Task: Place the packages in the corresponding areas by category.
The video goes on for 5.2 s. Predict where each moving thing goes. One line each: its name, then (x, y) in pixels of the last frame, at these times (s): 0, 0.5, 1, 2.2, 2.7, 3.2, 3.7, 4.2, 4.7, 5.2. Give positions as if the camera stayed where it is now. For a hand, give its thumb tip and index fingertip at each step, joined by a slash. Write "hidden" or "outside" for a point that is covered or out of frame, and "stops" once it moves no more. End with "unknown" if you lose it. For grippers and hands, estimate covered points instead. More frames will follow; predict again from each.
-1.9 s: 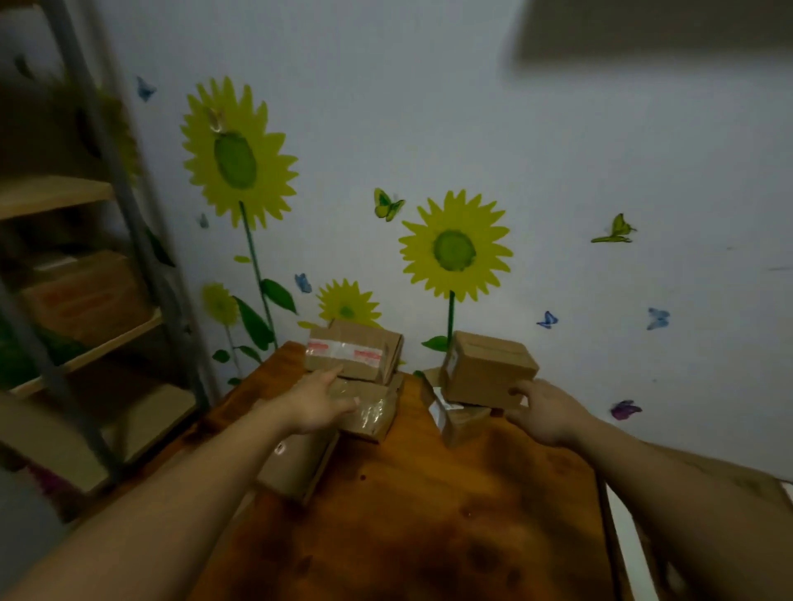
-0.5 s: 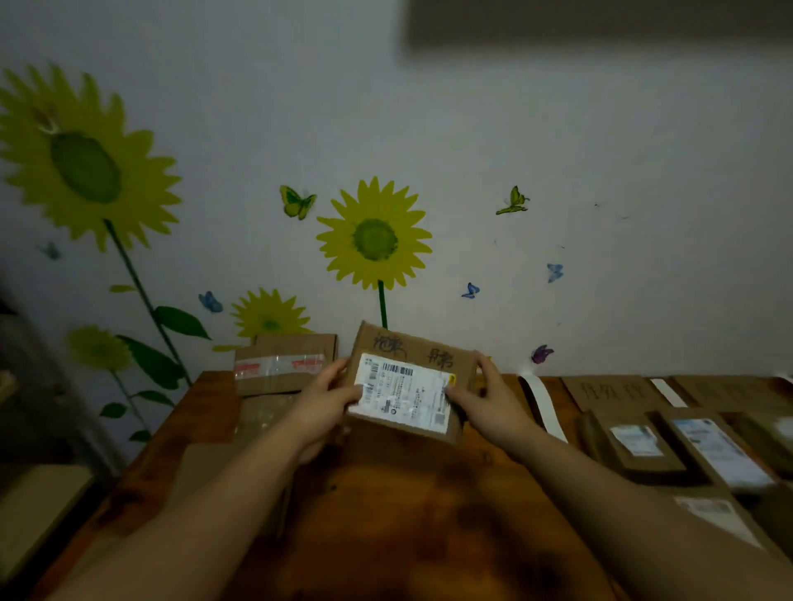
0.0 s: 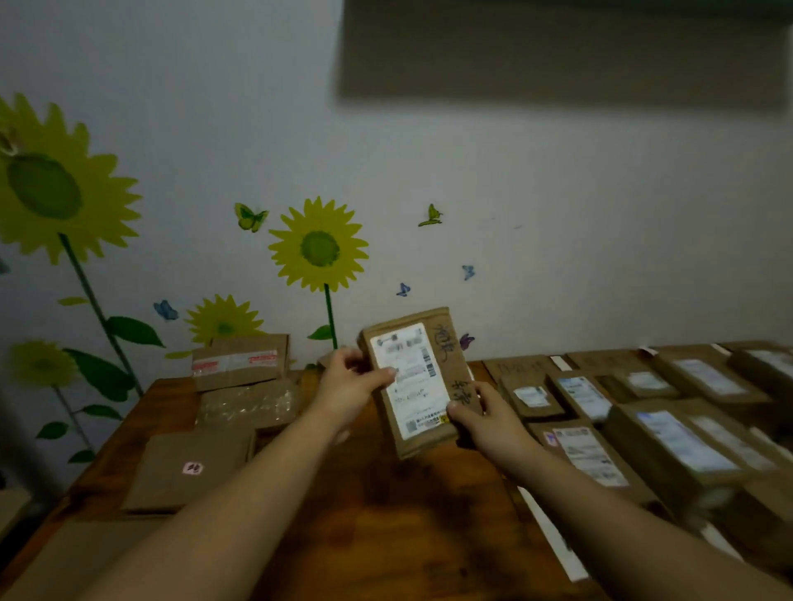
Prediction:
cardboard box with white label and black handwriting: (419, 382) (762, 423) outside outside outside outside stops
left hand: (392, 376)/(367, 350) (751, 461)/(711, 395) outside outside outside outside outside/(765, 368) (727, 432)/(657, 395) (468, 456)/(410, 422) (235, 528)/(176, 509)
right hand: (448, 402)/(451, 389) outside outside outside outside outside outside (747, 385)/(689, 351) (499, 385)/(468, 354) (316, 467)/(303, 429)

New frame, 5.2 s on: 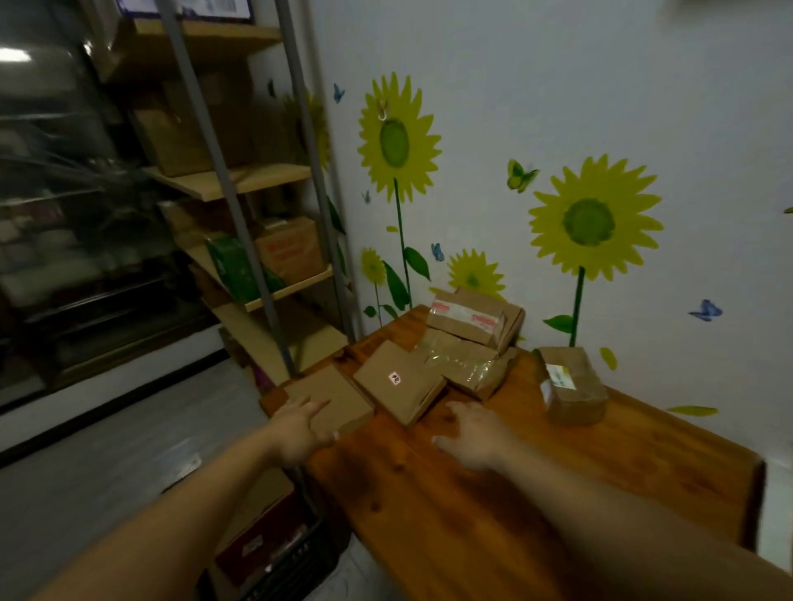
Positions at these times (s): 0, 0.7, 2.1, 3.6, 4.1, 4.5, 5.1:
flat cardboard box with red-stamped label: (330, 400) (331, 402) (500, 385) outside outside outside outside
left hand: (341, 428)/(327, 389) (308, 386)/(309, 368) (402, 384)/(421, 339) outside outside outside (520, 467)/(513, 400)
right hand: (429, 435)/(447, 397) (336, 413)/(357, 407) (482, 437)/(542, 407) unknown

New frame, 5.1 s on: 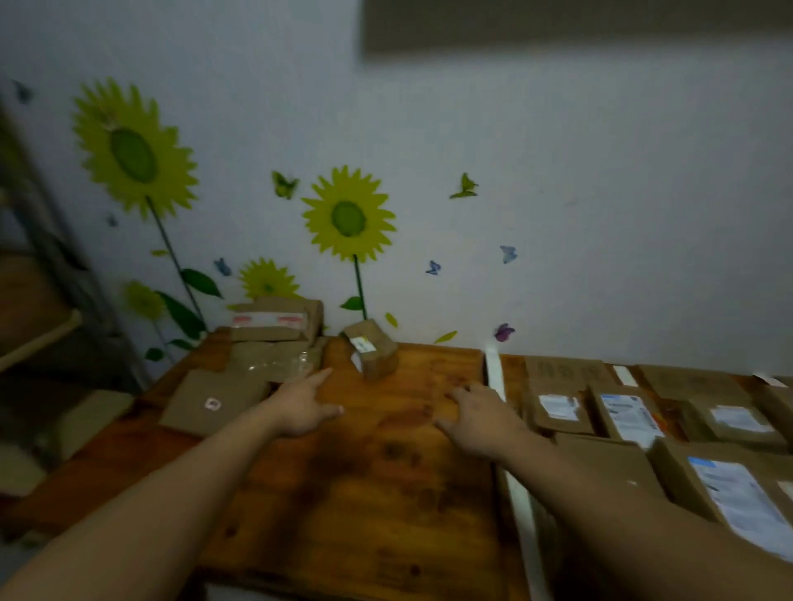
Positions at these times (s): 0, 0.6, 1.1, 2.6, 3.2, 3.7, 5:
small narrow cardboard box with wraparound label: (369, 349) (369, 349) (365, 341) (492, 375) outside outside outside
left hand: (346, 406)/(327, 363) (294, 341)/(287, 322) (356, 345)/(357, 340) (429, 356)/(424, 338) outside outside (699, 494)/(641, 425)
right hand: (430, 413)/(445, 391) (353, 350)/(372, 332) (356, 365)/(378, 342) (524, 391)/(551, 395) outside outside (769, 478)/(741, 448)

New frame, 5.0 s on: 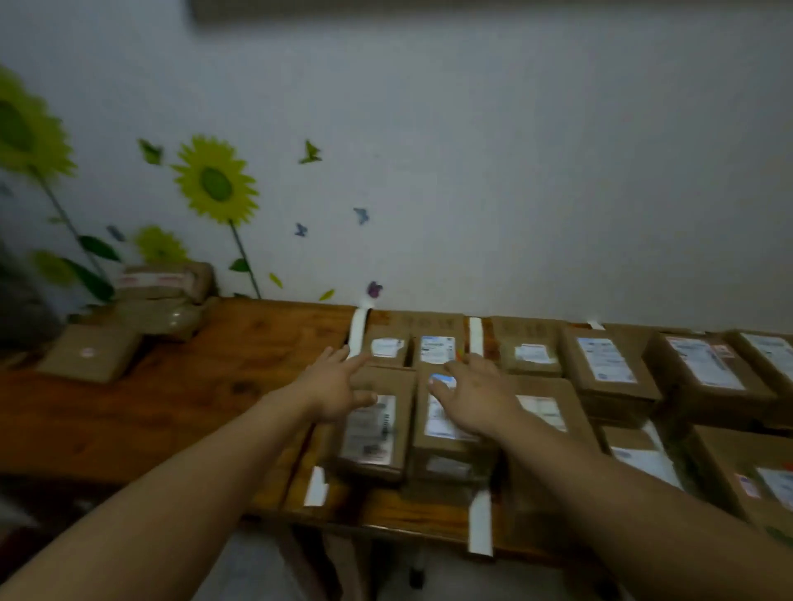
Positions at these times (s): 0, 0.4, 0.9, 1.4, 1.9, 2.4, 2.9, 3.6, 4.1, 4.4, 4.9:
flat cardboard box with small round sticker: (89, 352) (89, 352) (89, 352) (82, 354) (102, 362) (127, 308) (130, 281) (243, 403) (419, 469) (488, 413) (571, 349)
left hand: (380, 392)/(367, 346) (95, 387)/(85, 353) (20, 353)/(8, 335) (39, 335)/(45, 329) (67, 329)/(70, 339) (81, 300)/(79, 303) (73, 298)/(83, 267) (193, 389)/(208, 370) (371, 479)/(392, 433) (451, 455)/(470, 398) (527, 403)/(544, 350)
right hand: (429, 377)/(445, 362) (202, 359)/(240, 348) (114, 334)/(148, 331) (95, 338)/(111, 341) (112, 328)/(130, 334) (147, 297)/(154, 308) (127, 310)/(166, 276) (272, 439)/(340, 446) (417, 520)/(489, 501) (471, 474)/(513, 424) (568, 420)/(624, 365)

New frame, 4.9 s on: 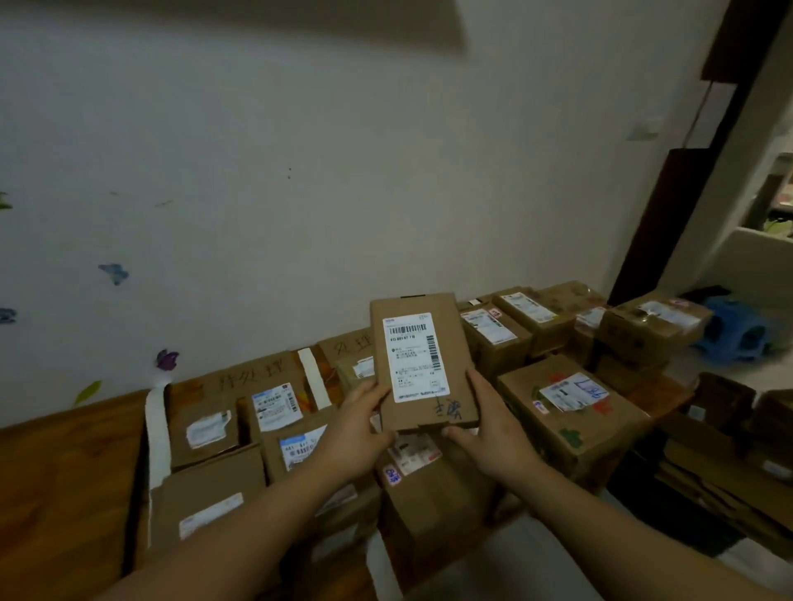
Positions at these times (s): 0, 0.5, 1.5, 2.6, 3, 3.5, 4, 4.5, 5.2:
flat cardboard box with small round sticker: (421, 362) (431, 440) (419, 439) stops
left hand: (400, 428)/(399, 371) (446, 496)/(432, 457) (44, 600)/(6, 547) outside outside outside outside outside outside
right hand: (438, 426)/(462, 358) (472, 479)/(459, 438) (160, 534)/(177, 478) outside outside outside outside outside outside

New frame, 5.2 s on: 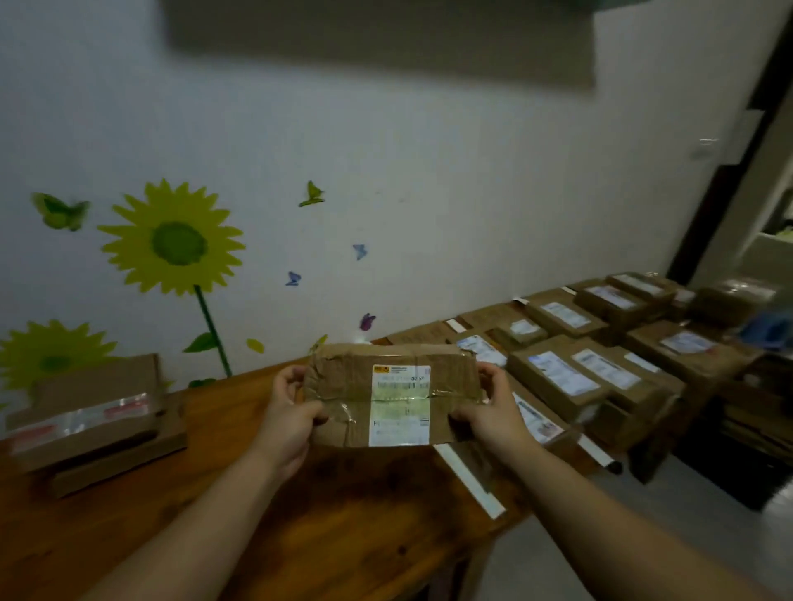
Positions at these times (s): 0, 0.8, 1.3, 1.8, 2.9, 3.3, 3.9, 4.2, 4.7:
tape-wrapped cardboard package with yellow-green label: (394, 397) (699, 372) (712, 321) (710, 317) (713, 302) (713, 302) hidden hidden hidden
left hand: (323, 416)/(310, 373) (626, 347)/(603, 331) (665, 305)/(640, 293) (692, 314)/(649, 304) (677, 309)/(640, 297) (635, 324)/(596, 306) (512, 399)/(452, 386) (375, 407)/(312, 395) (158, 405)/(96, 390)
right hand: (449, 411)/(465, 366) (742, 398)/(762, 365) (746, 337)/(770, 321) (734, 318)/(735, 308) (681, 303)/(665, 291) (652, 317)/(624, 304) (532, 367)/(496, 350) (406, 372)/(377, 354) (241, 375)/(226, 353)

